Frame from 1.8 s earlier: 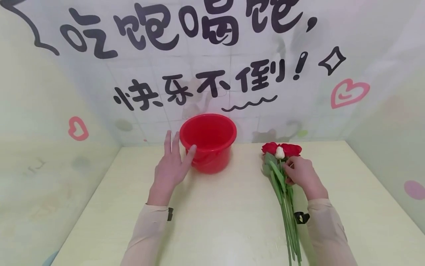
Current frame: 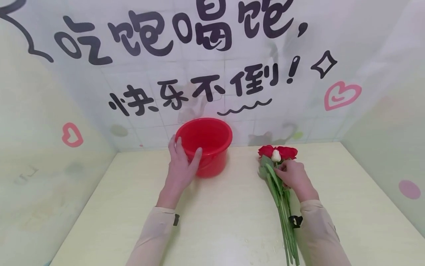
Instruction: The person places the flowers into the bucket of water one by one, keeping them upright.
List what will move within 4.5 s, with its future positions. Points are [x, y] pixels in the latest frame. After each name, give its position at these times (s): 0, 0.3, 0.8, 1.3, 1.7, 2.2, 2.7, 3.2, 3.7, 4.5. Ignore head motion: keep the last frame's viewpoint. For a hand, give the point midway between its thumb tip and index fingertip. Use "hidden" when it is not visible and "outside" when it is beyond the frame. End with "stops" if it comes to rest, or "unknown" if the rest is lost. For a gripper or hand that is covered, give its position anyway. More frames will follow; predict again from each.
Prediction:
white tulip: [279, 186] [278, 186] [282, 182] [286, 174] [288, 171] [292, 168] [292, 163] [306, 155] [317, 143] [324, 132]
right hand: [270, 173] [269, 171] [271, 163] [278, 157] [281, 153] [288, 149] [291, 145] [309, 140] [325, 134] [336, 131]

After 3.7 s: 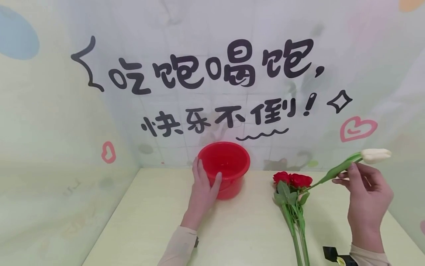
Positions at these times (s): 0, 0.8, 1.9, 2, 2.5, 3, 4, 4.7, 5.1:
white tulip: [333, 173] [340, 163] [316, 163] [314, 163] [308, 164] [297, 165] [282, 168] [273, 169] [271, 169]
right hand: [342, 165] [352, 164] [324, 163] [323, 163] [315, 164] [305, 165] [292, 168] [284, 170] [280, 171]

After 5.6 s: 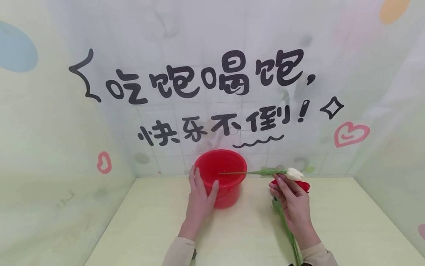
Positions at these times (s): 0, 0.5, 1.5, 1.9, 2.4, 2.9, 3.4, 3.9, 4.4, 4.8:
white tulip: [264, 172] [262, 171] [255, 170] [255, 170] [251, 169] [249, 170] stops
right hand: [273, 177] [270, 177] [264, 175] [265, 176] [261, 176] [258, 177] [255, 178] [261, 181] [272, 183] [287, 182]

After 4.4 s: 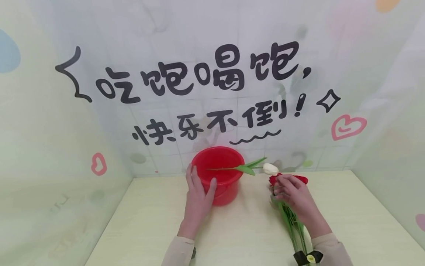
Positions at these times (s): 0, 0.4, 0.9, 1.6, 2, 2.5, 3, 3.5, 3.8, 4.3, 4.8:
right hand: [270, 179] [284, 178] [292, 179] [293, 187] [293, 190] [294, 192] [293, 192] [287, 194] [285, 195] stops

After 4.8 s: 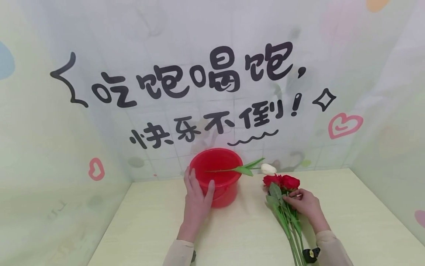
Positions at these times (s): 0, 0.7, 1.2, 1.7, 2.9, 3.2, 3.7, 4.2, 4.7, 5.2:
red rose: [289, 208] [291, 208] [296, 209] [297, 209] [303, 202] [305, 200] [308, 198] [313, 190] [318, 187] [323, 185]
right hand: [281, 197] [284, 198] [289, 200] [291, 196] [296, 185] [297, 182] [298, 180] [308, 171] [313, 168] [319, 167]

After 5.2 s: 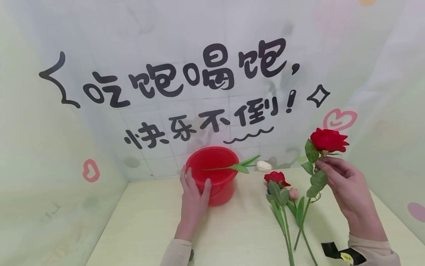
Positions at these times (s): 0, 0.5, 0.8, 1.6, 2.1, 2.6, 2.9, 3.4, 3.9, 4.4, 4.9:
red rose: [317, 181] [323, 178] [329, 176] [337, 172] [337, 167] [337, 165] [336, 164] [334, 164] [323, 164] [313, 163] [306, 163]
right hand: [314, 163] [323, 159] [330, 158] [338, 158] [342, 155] [342, 154] [343, 154] [340, 156] unknown

